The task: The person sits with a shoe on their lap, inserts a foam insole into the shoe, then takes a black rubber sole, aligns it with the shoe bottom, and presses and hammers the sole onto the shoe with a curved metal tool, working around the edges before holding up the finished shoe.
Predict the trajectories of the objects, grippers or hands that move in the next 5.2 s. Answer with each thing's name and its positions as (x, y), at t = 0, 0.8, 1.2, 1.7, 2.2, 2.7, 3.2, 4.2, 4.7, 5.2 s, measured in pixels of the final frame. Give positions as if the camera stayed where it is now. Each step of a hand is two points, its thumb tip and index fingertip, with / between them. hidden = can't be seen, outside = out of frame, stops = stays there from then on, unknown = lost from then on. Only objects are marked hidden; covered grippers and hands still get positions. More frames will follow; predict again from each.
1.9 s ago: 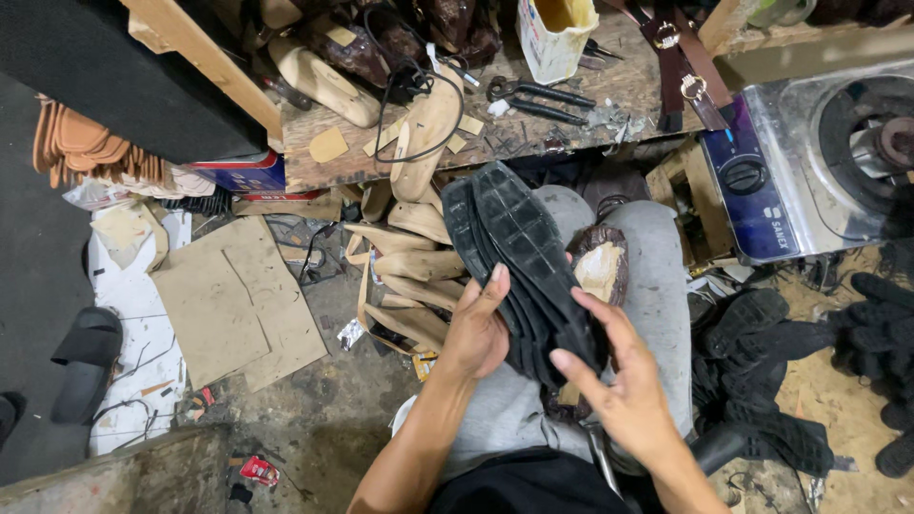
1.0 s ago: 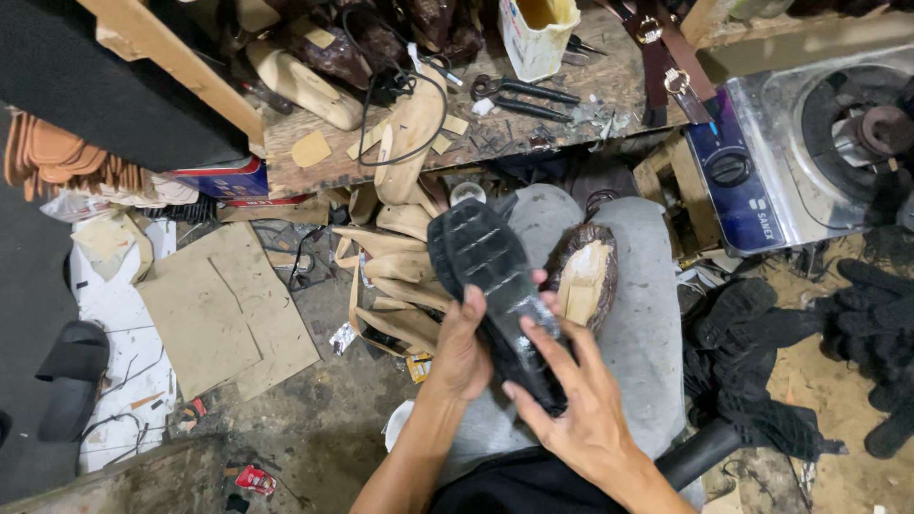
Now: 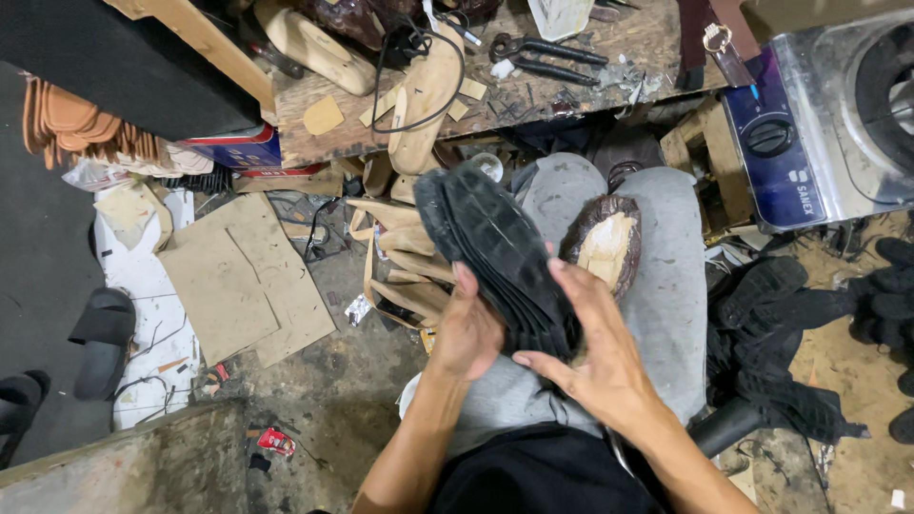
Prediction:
brown shoe on a wooden last: (596, 271) (596, 271) (596, 271) (596, 271) (596, 271) (596, 271) (596, 271) (592, 288) (660, 288) (620, 293)
stack of black rubber soles: (500, 264) (518, 273) (468, 275) (487, 273) (508, 266) (514, 276) (517, 278) (486, 294) (473, 295) (493, 287)
left hand: (460, 263)/(516, 235) (489, 270)/(532, 255) (406, 274)/(465, 234) (457, 298)/(497, 237) (508, 280)/(506, 237) (512, 265)/(508, 232) (507, 264)/(509, 234) (463, 272)/(493, 258) (456, 282)/(481, 263) (459, 267)/(497, 249)
right hand: (525, 360)/(555, 262) (509, 366)/(548, 272) (503, 384)/(524, 301) (532, 358)/(519, 310) (552, 354)/(555, 300) (553, 355)/(562, 298) (584, 340)/(579, 295) (560, 301)/(613, 238) (715, 279)/(649, 231) (592, 309)/(634, 242)

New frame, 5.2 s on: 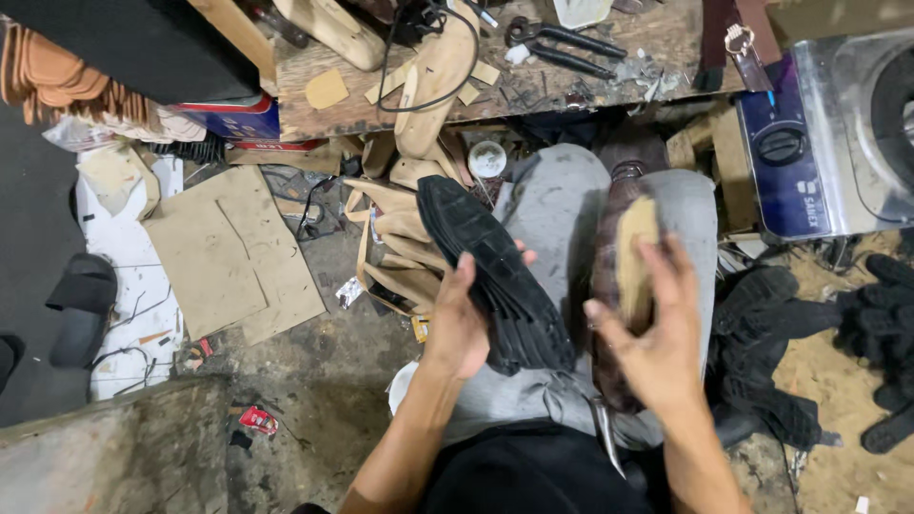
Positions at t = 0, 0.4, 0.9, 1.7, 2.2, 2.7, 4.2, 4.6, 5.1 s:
brown shoe on a wooden last: (626, 293) (608, 267) (608, 267) (608, 267) (608, 267) (600, 275) (567, 275) (569, 276) (578, 275)
stack of black rubber soles: (496, 278) (513, 266) (578, 275) (512, 287) (612, 305) outside (875, 97) stops
left hand: (462, 256)/(501, 240) (520, 272)/(491, 224) (552, 298)/(554, 281) (455, 287)/(515, 228) (511, 213)/(561, 204) (574, 219)/(578, 173) (540, 233)/(537, 207) (540, 235)/(538, 210) (551, 232)/(554, 204)
right hand: (595, 307)/(644, 241) (590, 335)/(617, 271) (569, 373)/(598, 297) (580, 403)/(606, 296) (708, 400)/(705, 342) outside outside outside outside

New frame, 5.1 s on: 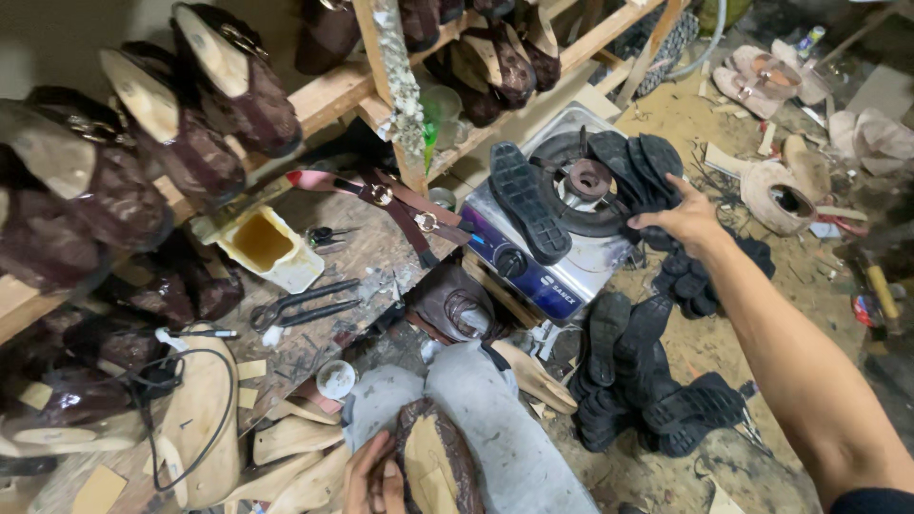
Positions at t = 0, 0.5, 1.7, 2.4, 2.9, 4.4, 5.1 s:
brown shoe on a wooden last: (436, 468) outside outside stops
loose bunch of black rubber soles: (638, 178) (666, 266) outside outside outside outside outside
black rubber sole: hidden hidden (366, 502) (453, 456) stops
left hand: (387, 450)/(374, 422) (405, 490)/(388, 443) outside outside outside outside outside
right hand: (619, 214)/(661, 160) (765, 341)/(660, 273) outside/(453, 459) outside/(495, 445) outside outside outside

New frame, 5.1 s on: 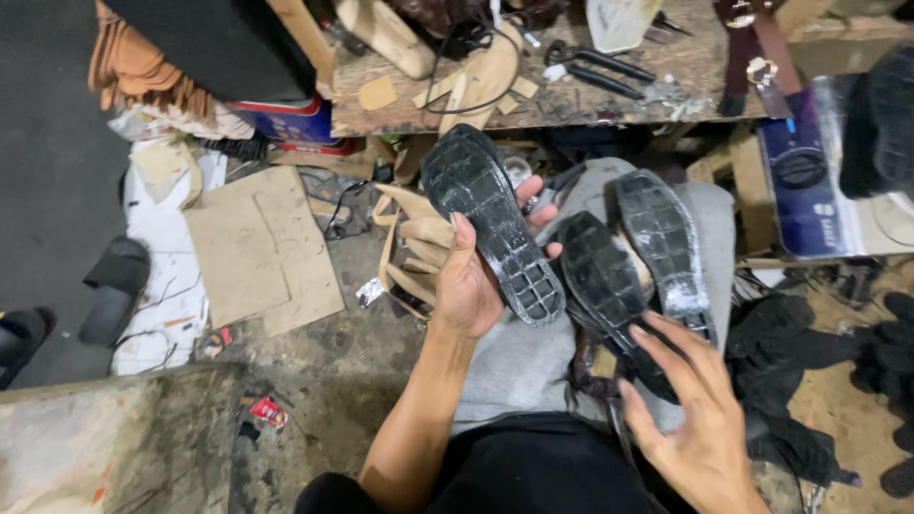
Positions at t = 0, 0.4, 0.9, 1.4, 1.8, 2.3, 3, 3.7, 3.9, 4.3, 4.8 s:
brown shoe on a wooden last: (597, 336) (597, 336) (597, 336) (597, 336) (597, 336) (597, 336) (597, 336) (597, 336) (597, 336) (597, 336) (626, 243)
loose bunch of black rubber soles: (493, 224) (530, 226) (574, 213) (548, 242) (571, 239) outside (910, 110) stops
black rubber sole: (667, 257) (667, 257) (667, 257) (667, 257) (667, 257) (667, 257) (667, 257) (731, 260) (776, 256) hidden hidden
black rubber sole: (614, 300) (614, 300) (614, 300) (614, 300) (614, 300) (614, 300) (614, 300) (648, 295) (585, 266) (506, 267) (433, 252)
left hand: (452, 213)/(510, 176) (503, 218)/(564, 186) (591, 268)/(595, 207) (508, 201)/(577, 189) (508, 203)/(593, 185) (549, 240)/(563, 214) (544, 314)/(508, 259) (636, 320)/(619, 273) (566, 266)/(579, 248) (493, 252)/(512, 249) (440, 229)/(429, 213)
right hand: (627, 387)/(640, 330) (562, 337)/(622, 254) (738, 314)/(718, 285) outside (600, 354)/(625, 313) outside (819, 230)/(831, 212) (720, 289)/(738, 255) (781, 290)/(791, 247) (685, 287)/(702, 244) (589, 330)/(660, 268)

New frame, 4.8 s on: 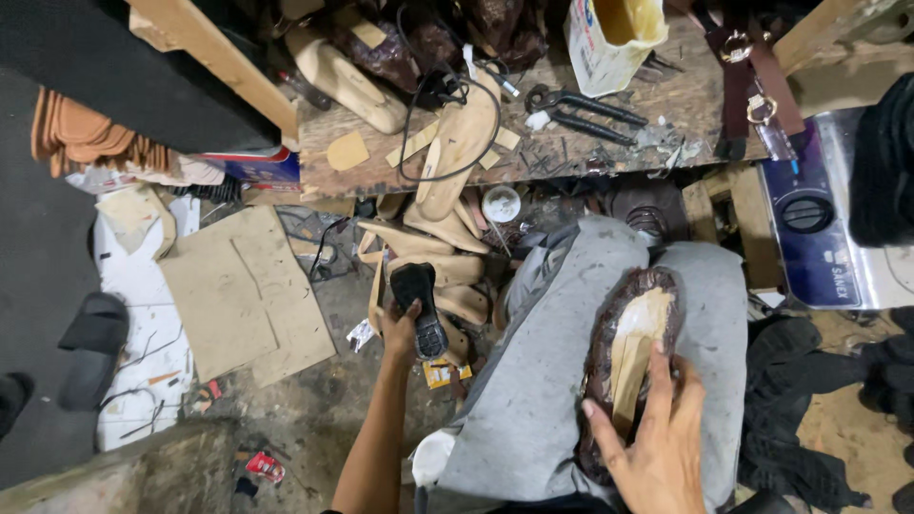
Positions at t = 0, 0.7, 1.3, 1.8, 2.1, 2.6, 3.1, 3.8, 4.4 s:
brown shoe on a wooden last: (628, 364) (632, 370) (560, 268) (544, 263) (562, 294) (552, 331) (560, 325) (564, 321) (539, 318)
black rubber sole: hidden hidden hidden outside outside (609, 356) (590, 366) (594, 372) (545, 375)
black rubber sole: (418, 308) (439, 269) stops
left hand: (425, 283)/(412, 263) (476, 290)/(478, 264) (553, 255)/(533, 211) (528, 243)/(511, 206) (558, 276)/(531, 193) (497, 281)/(559, 226) (596, 328)/(583, 250) (593, 324)/(589, 264) (533, 323)/(538, 280)
right hand: (590, 408)/(663, 345) (613, 406)/(689, 322) outside outside (896, 287)/outside (635, 349)/(620, 333) (615, 342)/(604, 329) (615, 345)/(602, 334) (562, 360)/(558, 363)

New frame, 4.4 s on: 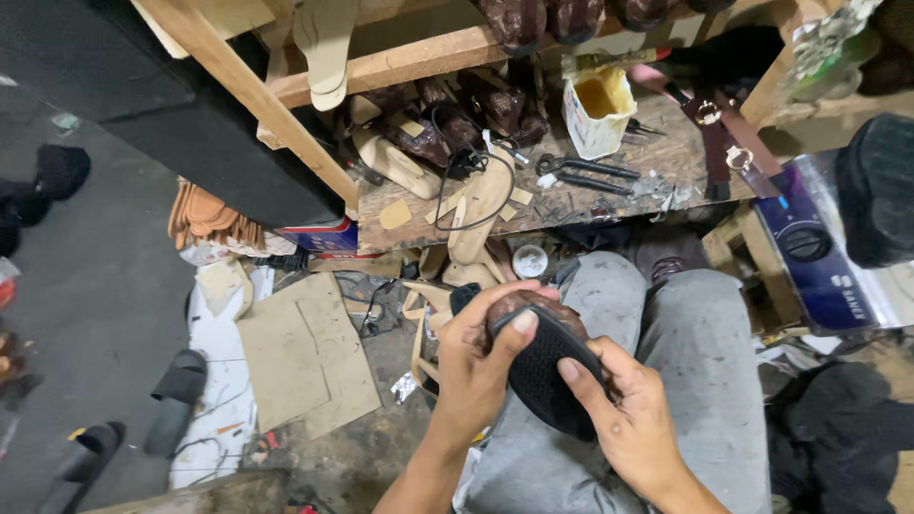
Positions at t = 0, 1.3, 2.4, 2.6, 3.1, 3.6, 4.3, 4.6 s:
brown shoe on a wooden last: (543, 326) (538, 321) (661, 435) (652, 407) (658, 396) (657, 393) (678, 419) (760, 368)
black rubber sole: (550, 371) (517, 345) (680, 499) (662, 494) (656, 467) (654, 460) (670, 479) (761, 430)
left hand: (531, 318)/(536, 289) (506, 321)/(490, 291) outside/(589, 467) (635, 485)/(622, 430) (645, 436)/(630, 402) (644, 430)/(626, 401) (704, 457)/(686, 362) (793, 448)/(790, 343)
right hand: (570, 368)/(568, 374) (546, 362)/(559, 375) (711, 484)/(758, 428) (679, 493)/(719, 442) (672, 469)/(698, 417) (669, 467)/(702, 416) (693, 500)/(764, 365) (784, 438)/(853, 408)

